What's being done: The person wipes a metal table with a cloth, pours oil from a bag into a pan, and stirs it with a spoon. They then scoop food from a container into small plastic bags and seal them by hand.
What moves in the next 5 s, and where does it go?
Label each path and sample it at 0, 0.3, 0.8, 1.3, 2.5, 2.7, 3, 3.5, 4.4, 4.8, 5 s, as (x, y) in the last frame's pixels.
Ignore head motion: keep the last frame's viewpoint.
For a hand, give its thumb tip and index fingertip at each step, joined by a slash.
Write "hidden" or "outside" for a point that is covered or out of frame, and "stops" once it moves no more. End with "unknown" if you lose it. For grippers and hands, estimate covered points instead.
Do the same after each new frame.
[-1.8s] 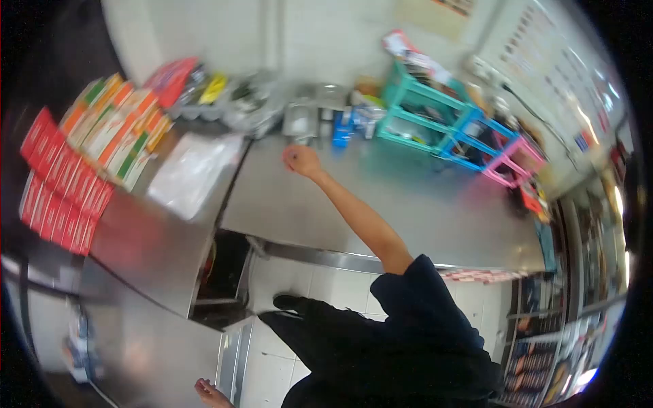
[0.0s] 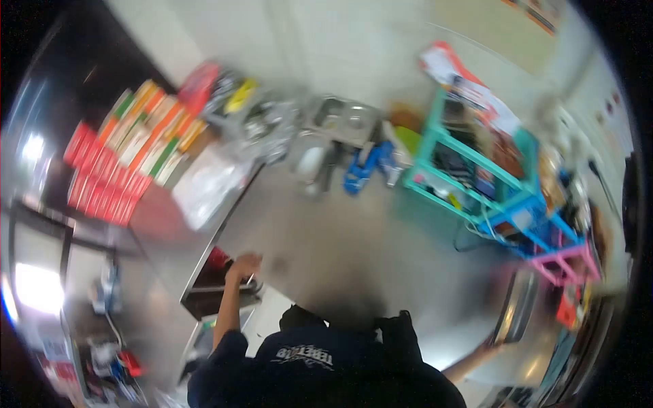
empty steel tray: (516, 306) (464, 403) outside outside outside outside outside (512, 371) (528, 366) stops
packet of small plastic bags: (238, 163) (241, 159) (286, 226) (358, 319) outside hidden outside (521, 359) (530, 358) stops
left hand: (261, 270)/(257, 266) (240, 168)/(240, 165) (261, 160)/(259, 158) (353, 326)/(356, 321) outside outside outside (498, 387)/(503, 379) unknown
right hand: (501, 318)/(504, 316) (453, 364)/(456, 363) outside outside outside unknown

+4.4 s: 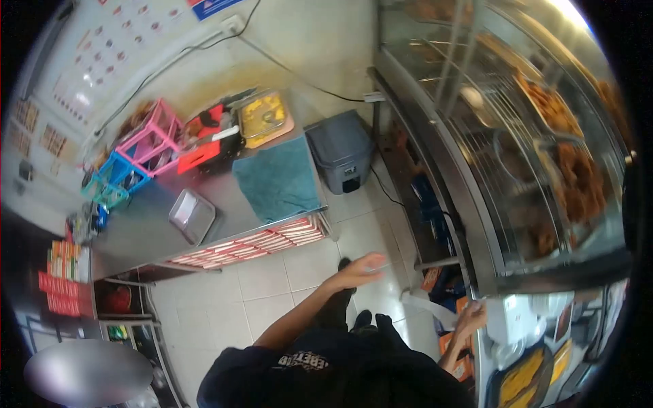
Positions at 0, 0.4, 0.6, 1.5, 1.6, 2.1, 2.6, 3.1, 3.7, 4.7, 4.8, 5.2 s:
empty steel tray: (192, 216) (192, 216) (192, 216) (192, 216) (192, 216) (192, 216) (192, 216) (192, 216) (166, 260) (180, 224) stops
packet of small plastic bags: (185, 209) (185, 209) (185, 209) (185, 209) (185, 209) (185, 209) (185, 209) (185, 209) (154, 253) (172, 213) stops
long white paper strip: (434, 309) (454, 155) (394, 108) (356, 109) (350, 99) (334, 149) (312, 118) hidden hidden hidden hidden hidden
teal cloth: (279, 181) (279, 181) (279, 181) (279, 181) (279, 181) (279, 181) (279, 181) (261, 179) (190, 214) (231, 169) (232, 168) (250, 153)
left hand: (382, 277)/(385, 259) (388, 198)/(393, 200) (344, 111)/(356, 116) (348, 120)/(359, 128) (342, 123)/(360, 127) (337, 157)/(346, 159) (315, 170)/(320, 170) (240, 196)/(231, 201) (155, 274)/(156, 277) (215, 186)/(214, 185) (250, 146)/(256, 144) (253, 124)/(257, 126)
right hand: (474, 299)/(475, 302) (500, 52)/(493, 56) (406, 39)/(420, 31) (374, 106)/(373, 107) (356, 92)/(365, 93) (327, 148)/(328, 142) (308, 101)/(309, 103) (274, 177)/(274, 174) (192, 225)/(180, 222) (209, 176)/(211, 164) (211, 175)/(213, 164) (232, 149)/(235, 141)

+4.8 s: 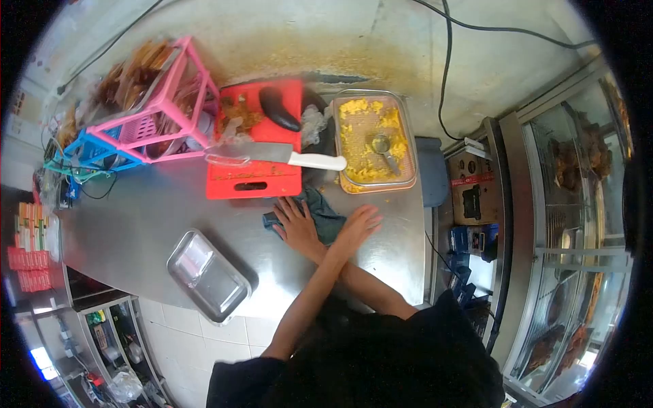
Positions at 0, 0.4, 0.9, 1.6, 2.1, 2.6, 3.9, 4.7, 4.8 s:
empty steel tray: (208, 275) (208, 275) (208, 275) (208, 275) (208, 275) (209, 277) (207, 346) (188, 385) (182, 385)
packet of small plastic bags: (193, 259) (193, 259) (193, 259) (193, 259) (193, 259) (194, 261) (187, 340) (167, 383) (161, 383)
teal cloth: (308, 214) (342, 195) (417, 181) (310, 251) (440, 240) (256, 226) (291, 233) (152, 245) (152, 282)
left hand: (363, 211)/(365, 204) (370, 167)/(374, 170) (368, 159)/(376, 163) (269, 274)/(249, 254) (180, 311)/(171, 307) (203, 304)/(201, 308) (221, 371)/(218, 368) (210, 404)/(207, 402) (206, 404)/(204, 402)
right hand: (277, 227)/(280, 206) (318, 187)/(323, 172) (398, 163)/(406, 152) (285, 273)/(285, 261) (427, 255)/(432, 248) (249, 252)/(244, 239) (267, 228)/(275, 212) (154, 227)/(148, 220) (157, 270)/(152, 270)

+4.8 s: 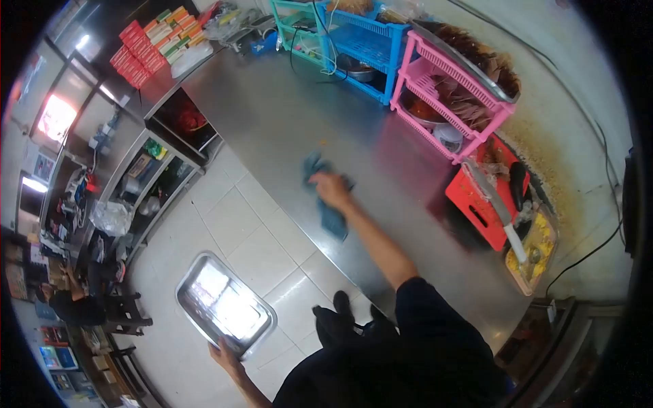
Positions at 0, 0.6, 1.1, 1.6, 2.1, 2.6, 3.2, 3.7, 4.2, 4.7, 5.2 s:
empty steel tray: (225, 305) (249, 347) outside outside outside outside outside outside hidden hidden hidden
packet of small plastic bags: (208, 285) (227, 329) (193, 405) (170, 392) outside outside outside outside hidden hidden hidden
teal cloth: (328, 196) (483, 348) hidden hidden hidden hidden hidden hidden hidden hidden hidden
left hand: (221, 338)/(218, 333) (246, 378)/(240, 372) outside outside outside outside outside unknown
right hand: (322, 187)/(316, 182) (426, 306)/(428, 288) outside/(179, 402) (156, 389)/(157, 387) outside outside outside outside unknown

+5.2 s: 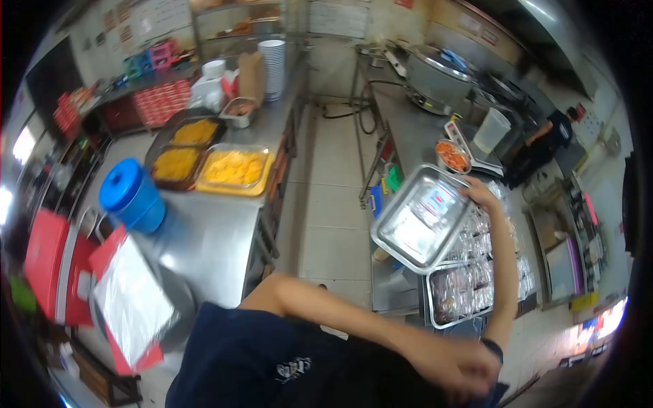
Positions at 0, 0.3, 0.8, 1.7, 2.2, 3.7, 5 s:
empty steel tray: (423, 217) (405, 157) (415, 142) (411, 130) stops
packet of small plastic bags: (434, 203) (415, 153) (421, 134) (424, 132) (424, 132) hidden hidden
Sovia cooking oil pouch: hidden hidden (380, 43) (380, 43) (380, 43) (387, 26) (388, 30)
left hand: (474, 388)/(474, 382) (353, 191)/(355, 197) (323, 152)/(324, 157) (325, 85)/(325, 88) (349, 44)/(349, 47) (386, 20)/(387, 22) (399, 26)/(397, 27)
right hand: (460, 193)/(458, 184) (434, 154)/(437, 149) (436, 136)/(440, 135) (378, 75)/(379, 78) (375, 42)/(376, 45) (389, 29)/(392, 30) (391, 31)/(388, 31)

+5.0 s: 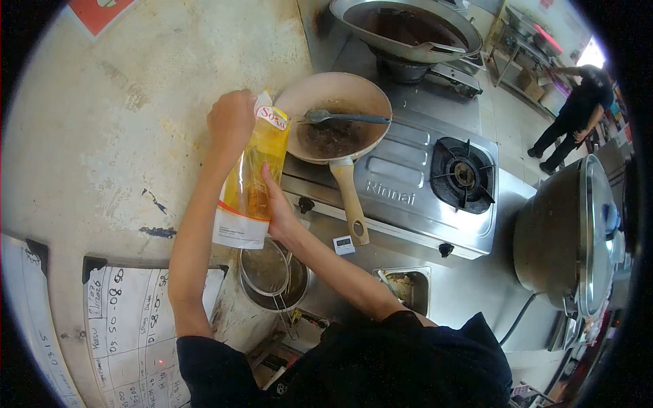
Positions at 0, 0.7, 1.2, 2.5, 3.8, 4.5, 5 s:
Sovia cooking oil pouch: (252, 173) (246, 162) (241, 150) (259, 222) stops
beige frying pan: (334, 117) (334, 117) (334, 117) (334, 117) (345, 103) (332, 128) (328, 134)
gray-blue cooking spoon: (343, 117) (343, 117) (343, 117) (336, 117) (412, 74) (363, 128) (282, 280)
left hand: (253, 98)/(247, 105) (237, 83)/(230, 94) (196, 113)/(194, 132) (275, 227)/(263, 225) (325, 235)/(313, 241) (325, 197)/(329, 203) (332, 275)/(339, 275)
right hand: (267, 166)/(245, 171) (263, 154)/(237, 161) (275, 168)/(256, 168) (359, 121)/(365, 106) (468, 90)/(481, 89) (400, 154)/(401, 142) (319, 306)/(313, 292)

